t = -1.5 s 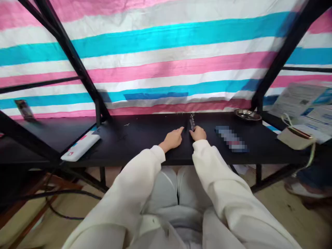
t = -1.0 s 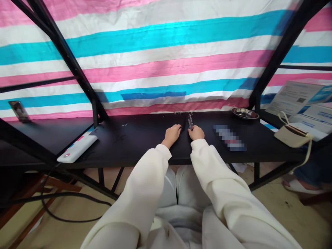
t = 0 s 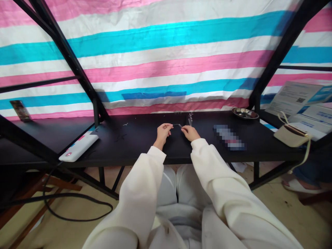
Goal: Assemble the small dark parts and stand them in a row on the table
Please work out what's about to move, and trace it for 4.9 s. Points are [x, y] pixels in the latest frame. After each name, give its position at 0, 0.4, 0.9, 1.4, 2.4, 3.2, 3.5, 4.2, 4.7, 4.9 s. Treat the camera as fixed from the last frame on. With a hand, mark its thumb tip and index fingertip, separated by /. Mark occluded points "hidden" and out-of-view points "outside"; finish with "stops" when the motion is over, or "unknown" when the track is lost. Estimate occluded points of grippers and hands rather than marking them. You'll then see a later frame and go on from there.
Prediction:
small dark tube with metal tip: [181, 127] [179, 128] [178, 129] [177, 129] [131, 125] stops
thin dark pin: [175, 125] [174, 126] [175, 127] [174, 126] [129, 123] stops
left hand: [173, 125]/[171, 126] [172, 124]/[171, 124] [176, 127]/[175, 127] [179, 128]/[177, 131] [133, 129]/[131, 129] [134, 129]/[130, 129] [134, 130]/[128, 125] [182, 130]/[184, 119] [182, 127]/[181, 127] [179, 128]/[179, 127]
right hand: [182, 130]/[181, 130] [182, 130]/[180, 129] [179, 131]/[179, 128] [178, 131]/[177, 129] [179, 133]/[175, 132] [182, 130]/[181, 131] [191, 127]/[191, 127] stops

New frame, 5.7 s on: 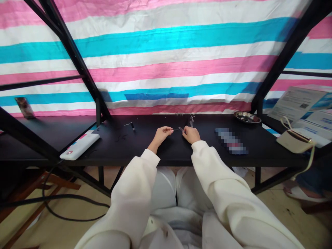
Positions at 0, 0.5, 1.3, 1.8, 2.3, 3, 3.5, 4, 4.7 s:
small dark tube with metal tip: [133, 127] [133, 127] [133, 127] [133, 127] [133, 127] [133, 127] [133, 127] [131, 126] [140, 125]
small dark tube with metal tip: [181, 129] [180, 129] [180, 132] [177, 132] [175, 132] [144, 126] stops
thin dark pin: [132, 124] [132, 124] [132, 124] [132, 124] [132, 124] [132, 124] [132, 124] [131, 124] [139, 122]
thin dark pin: [175, 130] [174, 129] [175, 131] [174, 132] [173, 130] [144, 123] stops
left hand: [174, 131]/[172, 130] [173, 130]/[171, 129] [174, 131]/[172, 131] [176, 133]/[173, 131] [178, 132]/[174, 135] [147, 128]/[145, 128] [148, 129]/[144, 129] [135, 130]/[130, 128] [143, 129]/[140, 129]
right hand: [184, 132]/[184, 133] [183, 133]/[183, 133] [185, 133]/[183, 132] [179, 133]/[180, 134] stops

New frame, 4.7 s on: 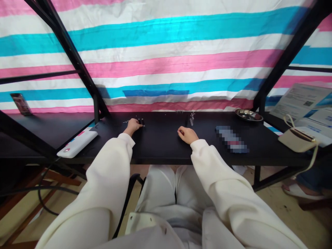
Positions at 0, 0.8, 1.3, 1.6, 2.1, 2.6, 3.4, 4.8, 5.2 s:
thin dark pin: hidden hidden hidden hidden [177, 119] [172, 126] stops
left hand: [142, 126]/[140, 126] [139, 130]/[138, 129] [174, 134]/[175, 127] [184, 126]/[186, 117] [174, 121]/[174, 120] [170, 126]/[168, 126] [171, 125]/[170, 126] [173, 126]/[171, 126] [175, 128]/[174, 127]
right hand: [179, 132]/[178, 132] [192, 127]/[192, 127] [190, 127]/[193, 126] [189, 126]/[194, 124] [190, 126]/[194, 125] [191, 126]/[194, 125] [182, 131]/[182, 131] [178, 129]/[178, 130] [177, 129]/[178, 131]

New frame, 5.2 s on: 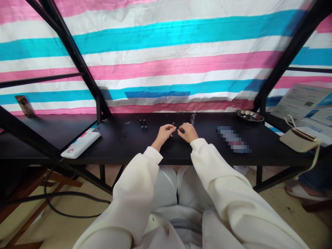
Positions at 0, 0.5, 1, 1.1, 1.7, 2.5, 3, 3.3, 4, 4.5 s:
small dark tube with metal tip: [177, 129] [167, 123] [148, 124] stops
thin dark pin: [174, 125] [166, 121] [148, 121] stops
left hand: [176, 128]/[175, 128] [171, 126]/[169, 127] [151, 127]/[149, 127] [151, 127]/[149, 127] unknown
right hand: [179, 130]/[180, 131] [177, 132]/[177, 132] [178, 132]/[177, 134] [178, 132]/[177, 134] [187, 129]/[186, 131] [191, 125]/[193, 125] [191, 125]/[193, 124] [191, 125]/[191, 125] [182, 126]/[182, 127] [183, 127]/[182, 126]

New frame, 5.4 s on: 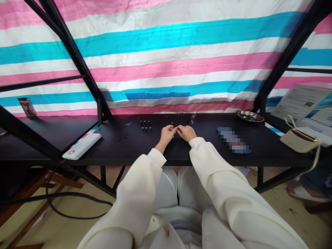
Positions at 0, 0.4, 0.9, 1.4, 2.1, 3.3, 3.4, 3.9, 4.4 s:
small dark tube with metal tip: [176, 129] [158, 123] [154, 124] stops
thin dark pin: [173, 125] [158, 120] [153, 122] stops
left hand: [177, 128]/[176, 130] [160, 126]/[159, 127] [155, 127]/[154, 128] [155, 127]/[152, 127] [172, 127]/[171, 133] [173, 130]/[172, 135] [173, 130]/[172, 136] [173, 130]/[172, 136] [173, 129]/[173, 125]
right hand: [177, 130]/[178, 129] [177, 130]/[177, 128] [178, 130]/[178, 129] [179, 130]/[179, 130] [192, 127]/[193, 126] [187, 124]/[186, 123] [186, 123]/[186, 123] [186, 123]/[185, 124] [181, 123]/[181, 124]

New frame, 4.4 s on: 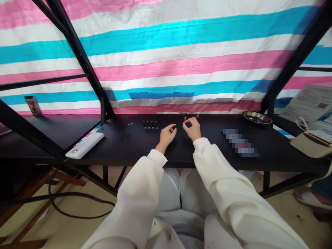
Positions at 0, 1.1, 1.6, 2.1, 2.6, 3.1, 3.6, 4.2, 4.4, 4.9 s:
small dark tube with metal tip: [185, 120] [181, 126] [186, 125] [182, 132] [181, 131] [183, 130] [179, 127] [183, 127] stops
left hand: [176, 130]/[176, 125] [176, 133]/[177, 129] [176, 129]/[175, 129] [172, 126]/[173, 127] [174, 126]/[174, 127] [178, 127]/[177, 127] [169, 123]/[168, 127] [176, 124]/[176, 130] stops
right hand: [185, 123]/[185, 124] [180, 131]/[181, 131] [184, 130]/[185, 130] [182, 134]/[182, 133] [182, 135]/[183, 133] [185, 133]/[185, 131] [182, 129]/[181, 128] [185, 125]/[184, 130] stops

